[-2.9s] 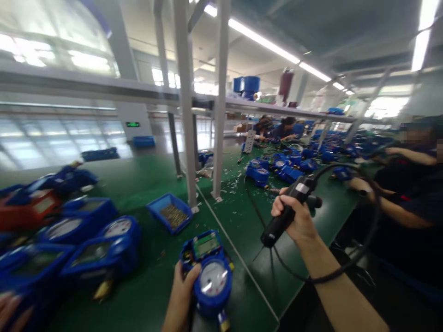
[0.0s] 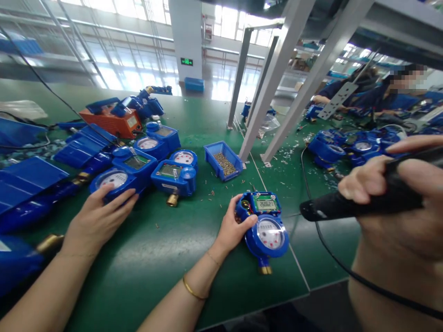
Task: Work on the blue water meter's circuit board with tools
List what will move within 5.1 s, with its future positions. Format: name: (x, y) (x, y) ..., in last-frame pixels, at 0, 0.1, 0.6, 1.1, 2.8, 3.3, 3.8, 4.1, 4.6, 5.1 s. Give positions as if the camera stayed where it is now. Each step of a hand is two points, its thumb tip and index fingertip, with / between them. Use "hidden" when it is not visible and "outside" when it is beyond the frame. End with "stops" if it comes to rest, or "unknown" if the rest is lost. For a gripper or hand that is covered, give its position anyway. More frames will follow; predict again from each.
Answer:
blue water meter with open housing: (264, 226) (264, 226) (263, 225) (264, 226) (248, 220) (243, 222) (238, 223) (242, 226) (248, 228) (248, 209)
black corded soldering iron: (374, 192) (372, 187) (363, 184) (361, 185) (276, 167) (285, 180) stops
yellow and black screwdriver: hidden hidden hidden hidden hidden hidden (269, 214) (266, 215) (309, 247) (307, 223)
green circuit board with LCD: (266, 205) (266, 203) (265, 203) (265, 203) (243, 201) (235, 204) (226, 208) (231, 209) (237, 210) (238, 209)
left hand: (258, 217)/(245, 197) (258, 217)/(244, 197) (258, 216)/(244, 196) (258, 216)/(244, 197) (241, 215)/(224, 202) unknown
right hand: (383, 171)/(398, 155) (371, 171)/(383, 156) (357, 168)/(367, 158) (358, 166)/(367, 158) (266, 169)/(273, 164) (248, 195)/(247, 189) (269, 208)/(260, 201) (262, 216)/(264, 216) (292, 236)/(292, 247) (293, 221)/(291, 214)

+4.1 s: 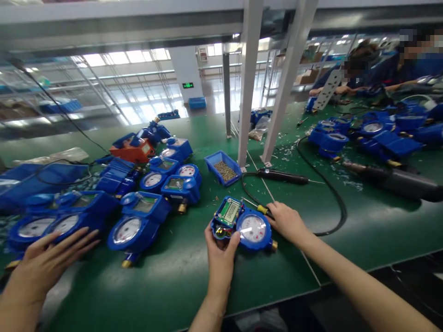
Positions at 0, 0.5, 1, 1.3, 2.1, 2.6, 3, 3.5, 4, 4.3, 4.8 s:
blue water meter with open housing: (242, 225) (244, 226) (246, 210) (247, 211) (245, 209) (243, 210) (244, 210) (246, 212) (240, 212) (240, 214) (231, 229)
yellow and black screwdriver: (267, 213) (301, 237) (289, 214) (295, 241) (271, 243) (275, 242) (301, 216) (303, 223) stops
green circuit board with LCD: (230, 211) (233, 211) (237, 210) (238, 211) (236, 208) (231, 207) (233, 209) (226, 202) (208, 209) hidden hidden
left hand: (235, 232)/(217, 222) (233, 248)/(230, 193) (255, 237)/(217, 202) (255, 241)/(223, 204) (254, 238)/(222, 203) (243, 228)/(221, 204) (240, 217)/(225, 200) (230, 204)/(217, 197) (219, 198)/(216, 204) (215, 230)/(225, 245) (233, 243)/(239, 240)
right hand: (266, 216)/(268, 215) (287, 229)/(293, 241) (281, 214)/(284, 208) (289, 243)/(282, 233) (282, 244)/(280, 248) (277, 246)/(274, 232) (298, 215)/(298, 211) (262, 199)/(260, 185) (251, 199)/(251, 188) (250, 198)/(250, 188) (237, 216)/(246, 207)

